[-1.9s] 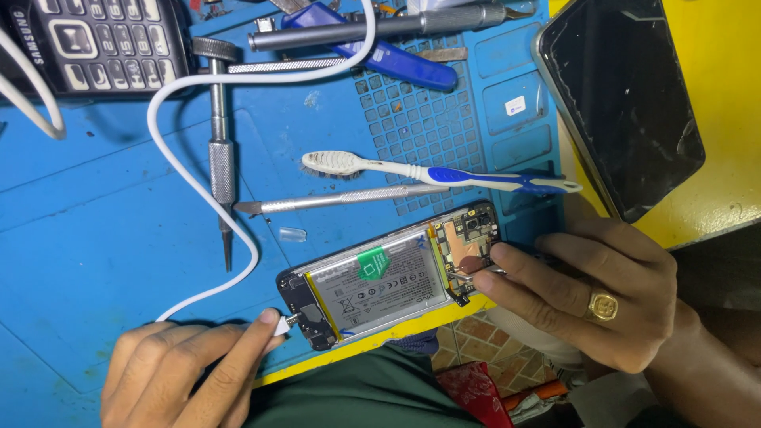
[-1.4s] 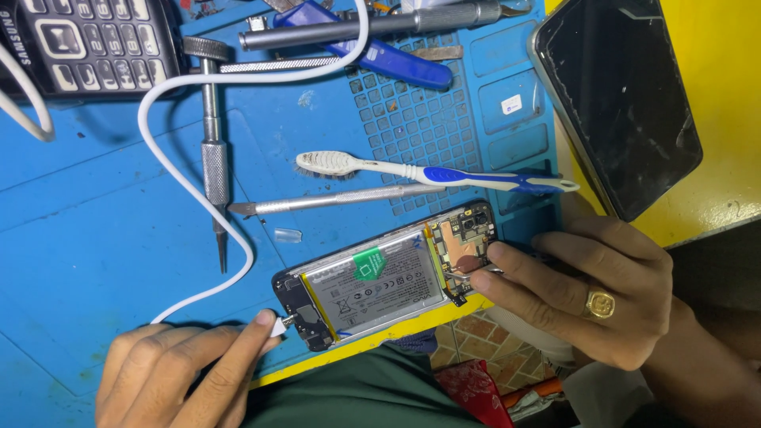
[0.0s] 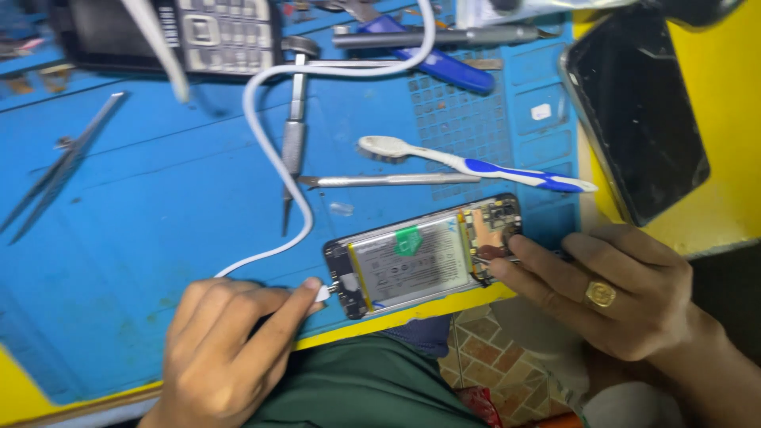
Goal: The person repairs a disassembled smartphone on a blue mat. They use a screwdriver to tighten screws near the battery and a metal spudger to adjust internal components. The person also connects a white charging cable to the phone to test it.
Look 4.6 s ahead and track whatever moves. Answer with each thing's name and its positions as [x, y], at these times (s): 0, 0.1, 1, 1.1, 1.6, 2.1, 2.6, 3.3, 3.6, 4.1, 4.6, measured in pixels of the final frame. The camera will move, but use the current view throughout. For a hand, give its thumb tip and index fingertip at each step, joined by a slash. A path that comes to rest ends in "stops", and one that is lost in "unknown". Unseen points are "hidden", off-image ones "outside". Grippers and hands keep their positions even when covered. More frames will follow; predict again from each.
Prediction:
opened smartphone with exposed battery: [422, 257] [426, 255] [418, 254] [419, 253] [417, 256] [417, 256] [417, 255] [410, 272] stops
white charging cable: [251, 88] [251, 90] [230, 91] [227, 93] [234, 105] [243, 101] [242, 97] [260, 80] stops
left hand: [296, 320]/[310, 285] [294, 315]/[306, 284] [286, 302]/[280, 289] [287, 312]/[283, 299] [286, 306]/[281, 296] [258, 299]/[284, 288] [261, 298]/[288, 285] [313, 299]/[297, 272] [270, 279]/[249, 253] [239, 260]/[228, 244] [226, 258]/[223, 248]
right hand: [520, 264]/[498, 258] [525, 264]/[497, 258] [525, 279]/[488, 257] [525, 280]/[488, 257] [527, 280]/[488, 260] [530, 283]/[487, 259] [524, 286]/[487, 258] [514, 339]/[494, 267] [509, 332]/[488, 268] [513, 320]/[492, 265] [517, 325]/[489, 271]

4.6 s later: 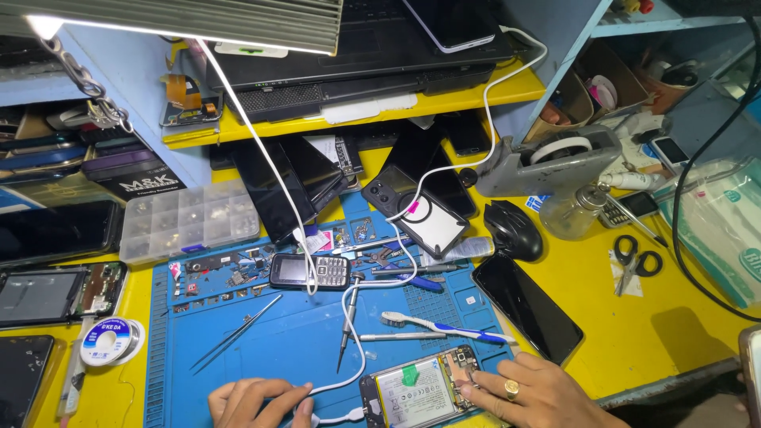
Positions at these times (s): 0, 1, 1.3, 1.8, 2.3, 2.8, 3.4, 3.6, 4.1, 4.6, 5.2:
white charging cable: [345, 294] [345, 295] [345, 294] [344, 294] [344, 294] [346, 295] [350, 294] [350, 295] [348, 295] [347, 299] [310, 300]
left hand: [311, 395]/[310, 389] [310, 395]/[310, 391] [312, 395]/[312, 389] [314, 396]/[315, 390] [319, 398]/[319, 394] outside/[359, 414] [362, 411]/[358, 403] [363, 411]/[359, 403] [366, 412]/[359, 405] [359, 414]/[358, 408] [284, 376]/[278, 379]
right hand: [490, 424]/[464, 385] [494, 426]/[465, 386] [491, 418]/[465, 384] [495, 410]/[464, 384] [489, 410]/[463, 384] [498, 400]/[465, 384] [487, 388]/[462, 378] [490, 388]/[463, 378] [488, 397]/[463, 382] [504, 378]/[476, 370] [480, 374]/[473, 358]

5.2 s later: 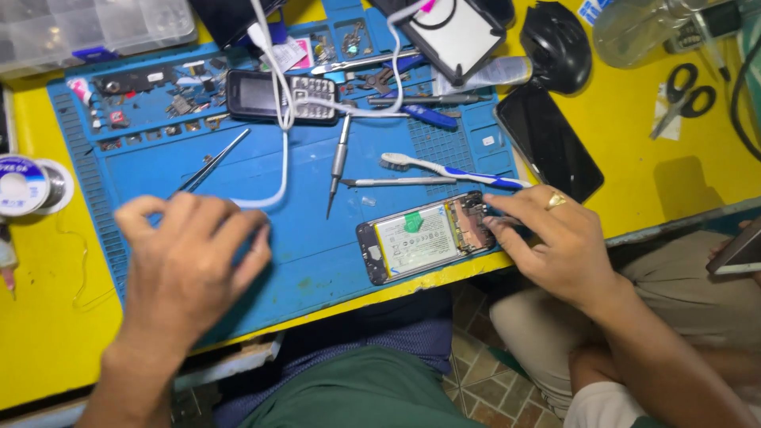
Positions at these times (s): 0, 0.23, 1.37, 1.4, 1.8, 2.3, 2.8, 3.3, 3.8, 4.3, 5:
opened smartphone with exposed battery: [426, 238] [425, 239] [393, 261] [375, 268] [203, 308] [252, 248] [243, 247] [246, 243] [246, 243] [247, 244] [258, 242]
white charging cable: [287, 128] [287, 140] [272, 144] [272, 144] [278, 119] [247, 130] stops
silver precision screwdriver: [340, 159] [340, 159] [340, 159] [340, 159] [340, 159] [325, 177] [346, 195] [334, 305] [313, 322] [309, 323] [325, 342]
left hand: [265, 222]/[257, 225] [301, 249]/[295, 247] [378, 276]/[371, 247] [359, 287]/[357, 257] [191, 345]/[184, 313] [247, 284]/[239, 252] [237, 323]/[230, 296] [241, 316]/[237, 304] [241, 317]/[236, 302] [244, 317]/[237, 303] [297, 309]/[301, 314]
right hand: [495, 219]/[490, 202] [492, 206]/[482, 194] [474, 113]/[465, 90] [461, 116]/[450, 95] [213, 195]/[190, 178] [301, 163]/[317, 140] [328, 199]/[325, 137] [340, 315]/[311, 296] [300, 338]/[272, 333] [287, 353]/[281, 348] [313, 372]/[307, 375]

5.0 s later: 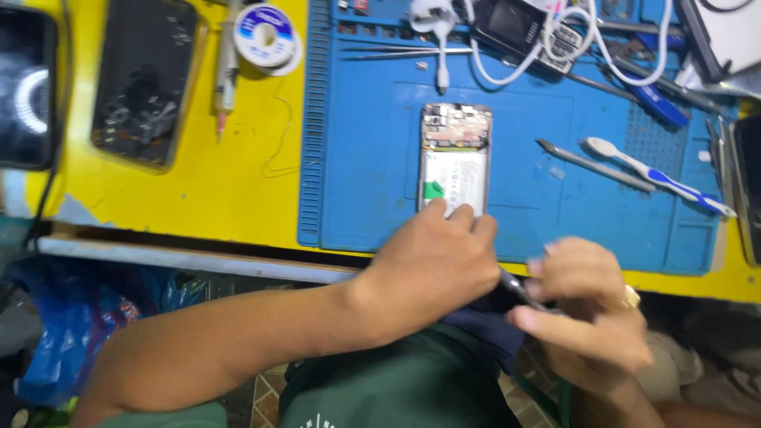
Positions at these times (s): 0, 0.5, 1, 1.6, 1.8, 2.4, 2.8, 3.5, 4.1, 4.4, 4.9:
silver precision screwdriver: [518, 292] [550, 284] [563, 239] [456, 242] [448, 238] [422, 235] [420, 234] [429, 246] [435, 245] [424, 236] [457, 243]
left hand: [472, 253]/[470, 259] [485, 252]/[474, 264] [502, 260]/[485, 267] [412, 233]/[410, 226] [410, 233]/[405, 228] [405, 236]/[408, 224] [405, 240]/[413, 228] [404, 234]/[411, 223] [406, 234]/[410, 223] [413, 227]/[409, 232] [425, 234]/[403, 244]
right hand: [523, 315]/[513, 315] [595, 287]/[639, 291] [576, 228]/[629, 201] [478, 258]/[499, 238] [472, 253]/[490, 232] [455, 254]/[459, 241] [452, 252]/[453, 243] [417, 297]/[425, 266] [452, 281]/[443, 262] [461, 258]/[459, 230] [454, 277]/[486, 243]

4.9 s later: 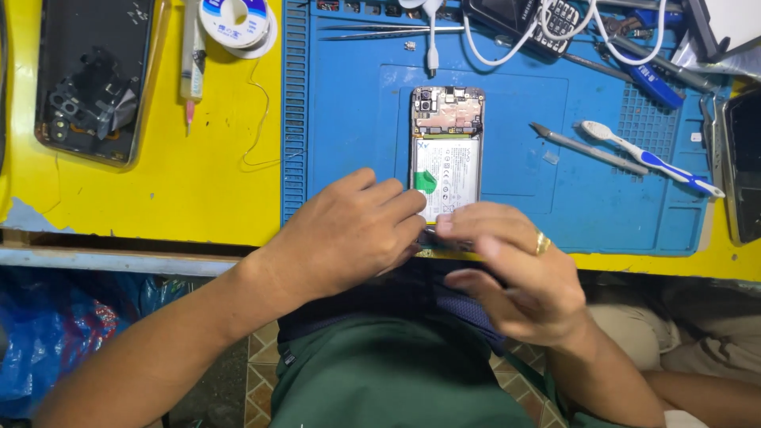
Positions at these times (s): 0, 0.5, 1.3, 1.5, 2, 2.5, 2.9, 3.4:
silver precision screwdriver: [458, 241] [538, 226] [508, 227] [570, 247] [529, 237] [527, 244] [522, 246] [521, 252]
left hand: [416, 224]/[393, 236] [421, 233]/[399, 228] [433, 218]/[401, 234] [430, 218]/[403, 230] [422, 225]/[411, 220] [426, 233]/[416, 218] [429, 237]/[416, 219] [428, 237]/[421, 225]
right hand: [449, 271]/[486, 238] [519, 243]/[499, 220] [488, 241]/[483, 215] [552, 242]/[540, 243] [522, 252]/[587, 224] [526, 253]/[576, 231] [521, 258]/[568, 241] [514, 271]/[524, 268]

